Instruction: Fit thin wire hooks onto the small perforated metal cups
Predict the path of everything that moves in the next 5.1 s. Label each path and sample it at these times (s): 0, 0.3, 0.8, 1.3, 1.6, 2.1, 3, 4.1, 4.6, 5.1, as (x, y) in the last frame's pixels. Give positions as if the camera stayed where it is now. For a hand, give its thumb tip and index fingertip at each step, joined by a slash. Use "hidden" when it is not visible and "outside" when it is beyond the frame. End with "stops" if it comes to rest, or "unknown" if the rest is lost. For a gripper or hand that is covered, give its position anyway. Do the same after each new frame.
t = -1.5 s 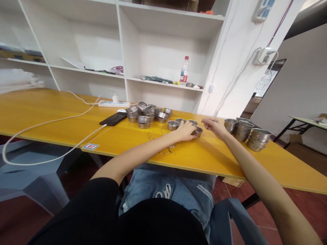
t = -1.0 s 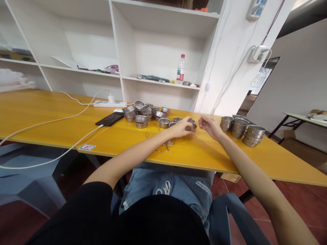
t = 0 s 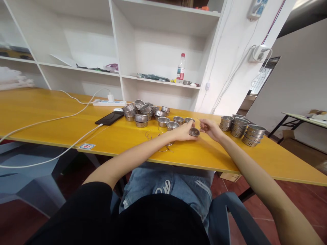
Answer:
right hand: (199, 119)/(206, 126) (198, 121)/(205, 127) (196, 123)/(204, 129) (195, 123)/(202, 129) (196, 124)/(194, 126) (194, 128)/(196, 131) (194, 129)/(200, 132) (193, 126)/(196, 127) (191, 127)/(195, 128) (191, 127)/(191, 126)

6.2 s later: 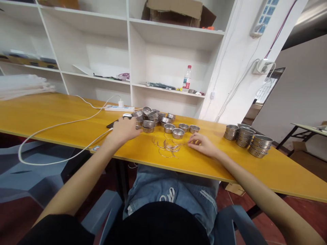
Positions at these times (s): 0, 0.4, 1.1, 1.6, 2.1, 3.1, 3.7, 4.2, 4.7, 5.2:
thin wire hook: hidden hidden (197, 129) (189, 128) (179, 124) (180, 128) hidden hidden hidden hidden
left hand: (141, 130)/(134, 124) (135, 125)/(128, 121) (195, 129)/(197, 131) (189, 129)/(187, 132) (176, 126)/(176, 127) (177, 130)/(179, 132) (178, 131)/(180, 133) stops
right hand: (188, 144)/(188, 145) (184, 142)/(183, 145) (199, 133)/(197, 134) (192, 132)/(189, 133) (185, 130)/(185, 126) (177, 140)/(179, 128) (177, 139)/(178, 130) (179, 140)/(179, 129) stops

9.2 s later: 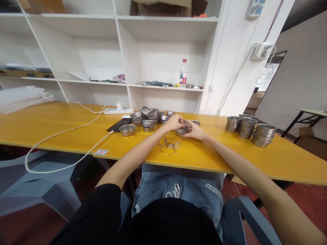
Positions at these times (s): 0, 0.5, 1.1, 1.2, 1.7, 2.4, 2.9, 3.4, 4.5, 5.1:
small perforated metal cup: (184, 129) (187, 127) (191, 127) (191, 126) (187, 124) (163, 111) (163, 111) (163, 125) hidden hidden
small perforated metal cup: hidden (168, 125) (168, 125) (168, 125) (168, 125) (168, 125) (171, 125) (179, 129) hidden (177, 128)
left hand: (184, 127)/(182, 126) (182, 125)/(184, 126) (189, 126)/(189, 131) (192, 127)/(191, 130) (191, 128)/(189, 120) (168, 110)/(163, 106) (169, 111)/(164, 106) (169, 127)/(168, 121) (172, 119)/(172, 119) (169, 128)/(174, 127)
right hand: (181, 136)/(181, 120) (186, 136)/(185, 118) (187, 135)/(186, 117) (187, 135)/(186, 117) (185, 131)/(188, 112) (177, 130)/(171, 123) (179, 130)/(174, 131) (180, 133)/(185, 133) (172, 138)/(171, 138) (180, 131)/(179, 131)

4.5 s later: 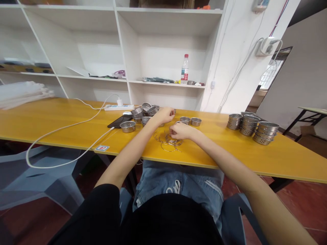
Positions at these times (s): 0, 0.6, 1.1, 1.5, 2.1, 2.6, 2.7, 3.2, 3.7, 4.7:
small perforated metal cup: hidden (178, 125) (181, 126) (180, 123) (180, 119) (179, 115) (180, 116) (183, 121) (185, 124) (185, 127)
thin wire hook: hidden hidden hidden hidden hidden (177, 135) (177, 135) (193, 122) (191, 120) (186, 118)
left hand: (173, 116)/(174, 116) (170, 125)/(175, 124) (178, 130)/(177, 127) (182, 130)/(176, 132) (179, 125)/(178, 126) (182, 119)/(179, 120) (182, 120)/(179, 120) (183, 125)/(178, 125) (186, 131)/(185, 118) (182, 117)/(183, 119)
right hand: (173, 135)/(172, 135) (182, 128)/(181, 128) (183, 126)/(181, 125) (183, 129)/(182, 128) (175, 135)/(177, 136) (178, 134)/(179, 135) (180, 136)/(180, 137) (196, 127)/(194, 126) (191, 120)/(193, 123) (186, 118)/(187, 114)

